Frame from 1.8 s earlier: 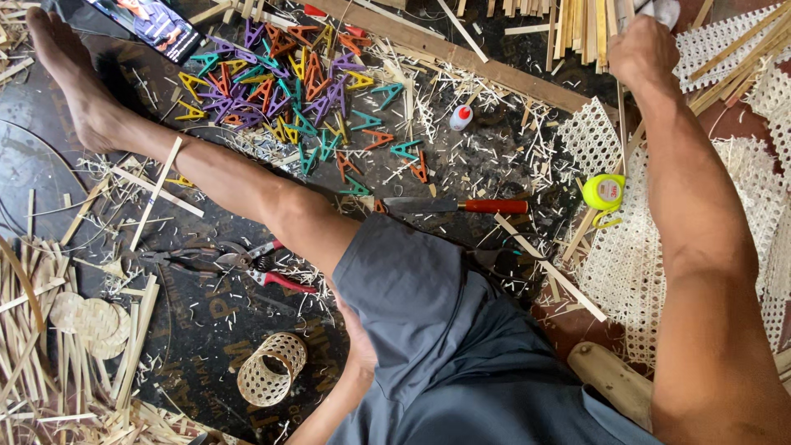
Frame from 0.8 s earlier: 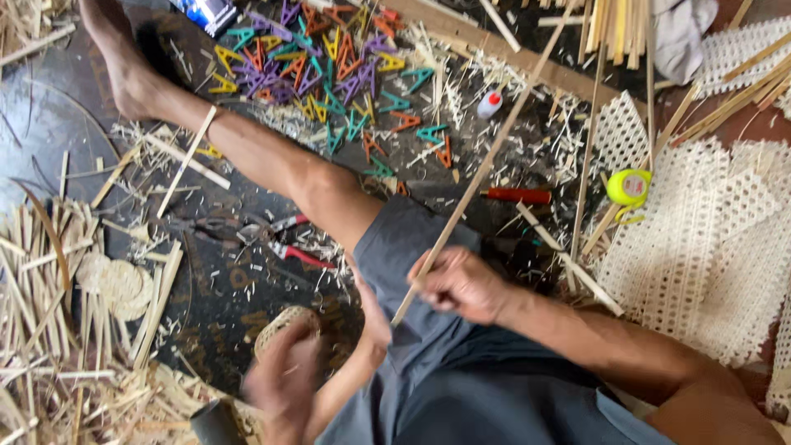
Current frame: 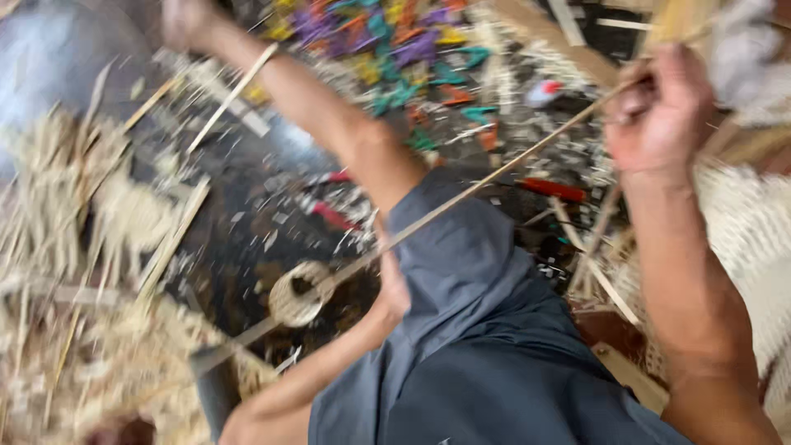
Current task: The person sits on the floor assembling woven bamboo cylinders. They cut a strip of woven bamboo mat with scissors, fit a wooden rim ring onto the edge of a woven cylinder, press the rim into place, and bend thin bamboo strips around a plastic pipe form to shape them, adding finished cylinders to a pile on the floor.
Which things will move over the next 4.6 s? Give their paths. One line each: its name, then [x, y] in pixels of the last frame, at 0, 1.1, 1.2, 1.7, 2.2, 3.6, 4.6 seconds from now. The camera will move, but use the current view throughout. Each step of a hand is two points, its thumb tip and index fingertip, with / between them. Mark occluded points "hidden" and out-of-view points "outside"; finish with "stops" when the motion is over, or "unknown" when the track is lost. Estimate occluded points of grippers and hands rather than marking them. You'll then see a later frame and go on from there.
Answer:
long bamboo strip: [433, 215] [126, 221] [143, 224] [159, 197] [71, 232] [154, 169] [232, 126]
short yellowish bamboo strip: [153, 101] [215, 127] [219, 155] [210, 218] [176, 218] [216, 191] [222, 183]
red-handled pruning shears: [315, 200] [315, 200] [315, 200] [315, 200] [315, 200] [315, 200] [295, 167]
left hand: [372, 244]/[377, 236] [132, 221]/[132, 201] [129, 220]/[138, 197] [154, 209]/[185, 191] [152, 203]/[158, 205] [183, 192]/[180, 181] [215, 183]/[223, 179]
right hand: [665, 52]/[651, 64] [149, 50]/[169, 70] [131, 88]/[151, 103] [109, 185]/[115, 187] [194, 229]/[187, 218] [227, 214]/[226, 206] [321, 180]/[313, 156]

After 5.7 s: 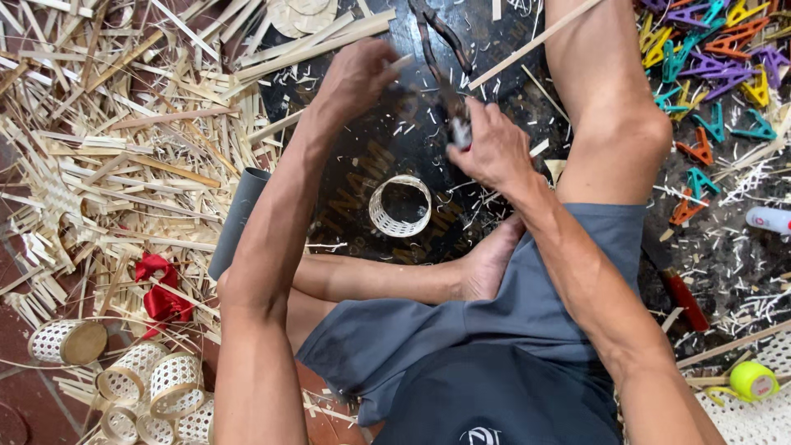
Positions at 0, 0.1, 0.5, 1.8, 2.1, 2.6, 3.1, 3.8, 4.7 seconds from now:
long bamboo strip: [534, 44] [534, 44] [535, 40] outside outside outside outside outside [44, 221]
short yellowish bamboo strip: [398, 63] [375, 56] [357, 61] hidden hidden hidden [461, 10] outside hidden
red-handled pruning shears: [460, 127] [458, 146] [464, 162] [464, 162] [464, 162] [464, 162] [490, 172] [491, 21] [83, 211]
left hand: [406, 65]/[403, 65] [379, 60]/[372, 61] [360, 55]/[355, 52] [359, 3]/outside [381, 12]/outside outside [460, 14]/[455, 1] outside [66, 242]/[74, 247]
right hand: [452, 148]/[469, 100] [447, 150]/[466, 103] [553, 6]/[533, 16] [376, 53]/[377, 42] [371, 49]/[384, 49] [367, 78]/[376, 47] [438, 188]/[458, 123] [476, 55]/[480, 41] [151, 197]/[103, 188]

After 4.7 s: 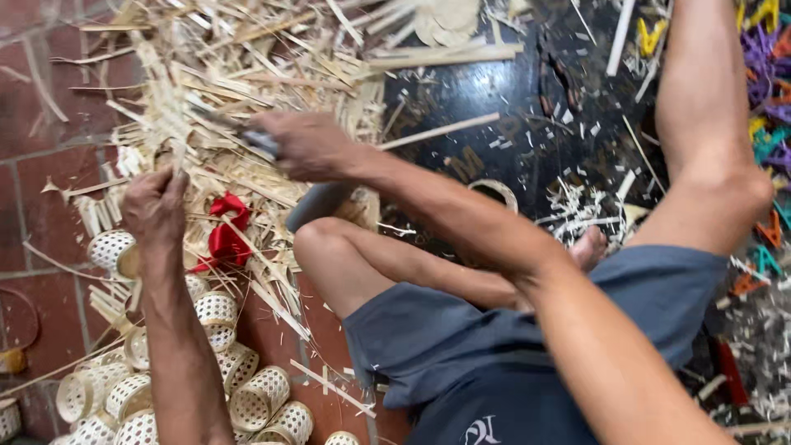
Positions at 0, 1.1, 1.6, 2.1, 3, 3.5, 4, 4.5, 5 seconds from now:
long bamboo strip: [177, 142] [647, 168] [647, 168] [471, 145] [669, 173] [609, 156] [724, 227] [750, 299] [770, 376]
short yellowish bamboo strip: hidden [689, 132] outside hidden hidden hidden outside stops
red-handled pruning shears: [253, 136] [603, 142] stops
thin gray plastic pipe: hidden hidden hidden hidden [366, 358] [344, 303] [481, 281] [545, 280] [524, 304]
left hand: [187, 166]/[189, 173] [701, 72]/[709, 55] [677, 348]/[715, 337] outside [286, 214]/[266, 203] [341, 297]/[325, 291] [469, 249]/[473, 228] [537, 254]/[560, 260] [501, 262]/[533, 268]
right hand: [287, 146]/[256, 125] [620, 215]/[613, 204] outside [474, 139]/[469, 136] [685, 169]/[684, 173] [668, 148]/[667, 155] [700, 228]/[703, 211] [677, 286]/[680, 273] [673, 350]/[653, 329]

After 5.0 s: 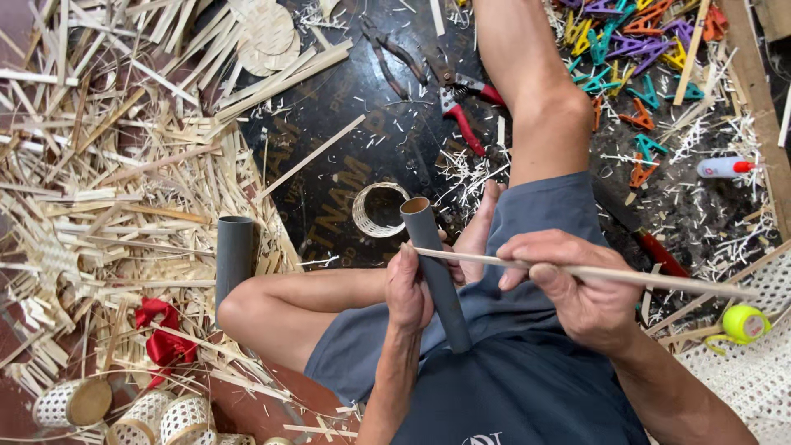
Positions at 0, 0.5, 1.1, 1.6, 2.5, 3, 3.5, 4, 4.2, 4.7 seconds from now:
long bamboo strip: [581, 271] [572, 261] [584, 285] [574, 296] [297, 324] [446, 239] [445, 267] [440, 238] [452, 279] [378, 331]
thin gray plastic pipe: [436, 274] [433, 275] [426, 278] [425, 283] [362, 239] [404, 251] [447, 255] [431, 232] [450, 283] [389, 336]
left hand: [403, 245]/[439, 235] [398, 246]/[436, 240] [395, 248]/[432, 239] [394, 257]/[434, 250] [367, 246]/[361, 214] [375, 242]/[420, 219] [427, 268]/[434, 240] [424, 238]/[419, 204] [430, 276]/[456, 269] [384, 331]/[400, 344]
right hand: [539, 270]/[521, 256] [530, 253]/[515, 246] [546, 282]/[530, 275] [525, 300]/[522, 284] [396, 241]/[381, 214] [526, 213]/[509, 211] [453, 218]/[450, 215] [453, 232]/[463, 228] [469, 286]/[455, 230] [385, 345]/[362, 291]

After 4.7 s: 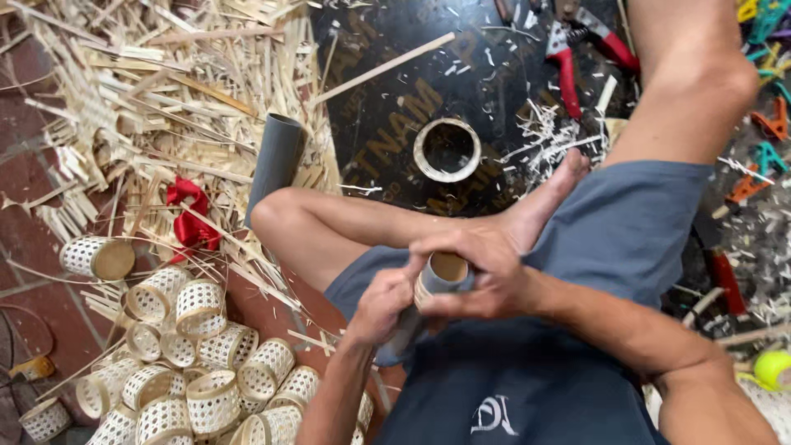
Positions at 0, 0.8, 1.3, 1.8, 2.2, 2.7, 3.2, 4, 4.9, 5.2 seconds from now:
long bamboo strip: [424, 294] [396, 263] [379, 197] [369, 197] [396, 201] [384, 217] [378, 227] [430, 234] [437, 204] [424, 211]
dark metal pliers: [509, 10] [509, 10] [509, 10] [491, 114] [481, 168] [458, 222] [441, 250] [526, 202] [488, 210] [492, 214]
thin gray plastic pipe: [428, 299] hidden hidden hidden [327, 316] stops
left hand: [413, 287]/[424, 302] [303, 277]/[297, 270] [325, 255]/[338, 244] [378, 212]/[386, 202] [412, 198]/[418, 188] [419, 212]/[423, 207] [409, 241]/[411, 246] [355, 277]/[361, 274] [433, 211]/[439, 192] [445, 214]/[446, 200]
right hand: [424, 309]/[416, 247] [403, 286]/[411, 272] [429, 154]/[439, 129] outside [514, 205]/[501, 186] [477, 242]/[485, 230] [473, 268]/[475, 277] [529, 238]/[516, 238] [496, 234]/[510, 213] [503, 244]/[505, 228]

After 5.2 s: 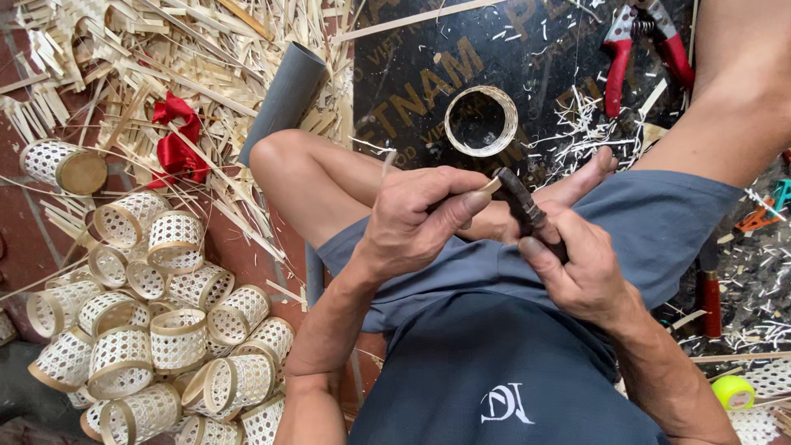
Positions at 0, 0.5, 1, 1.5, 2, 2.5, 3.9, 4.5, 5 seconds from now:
long bamboo strip: [457, 192] [410, 210] [408, 189] [462, 239] [524, 245] [548, 275] [559, 332] [601, 368] [647, 367]
dark metal pliers: [526, 208] [494, 226] [527, 184] hidden hidden hidden hidden hidden hidden
red-handled knife: [709, 279] [709, 279] [709, 279] [709, 279] [715, 251] [585, 319] [584, 358] [582, 333] [573, 313]
left hand: [480, 198]/[483, 184] [457, 214]/[455, 205] [414, 198]/[407, 178] [465, 240]/[475, 219] [523, 252]/[534, 233] [540, 283]/[553, 263] [538, 327]/[552, 308] [589, 249]/[609, 166] [561, 248]/[572, 230]
right hand: [523, 239]/[527, 223] [496, 258]/[508, 243] [513, 194]/[517, 183] [627, 102]/[667, 76] [715, 264]/[716, 256] [614, 345]/[566, 289] [605, 393]/[586, 344] [609, 383]/[583, 321] [604, 355]/[579, 284]

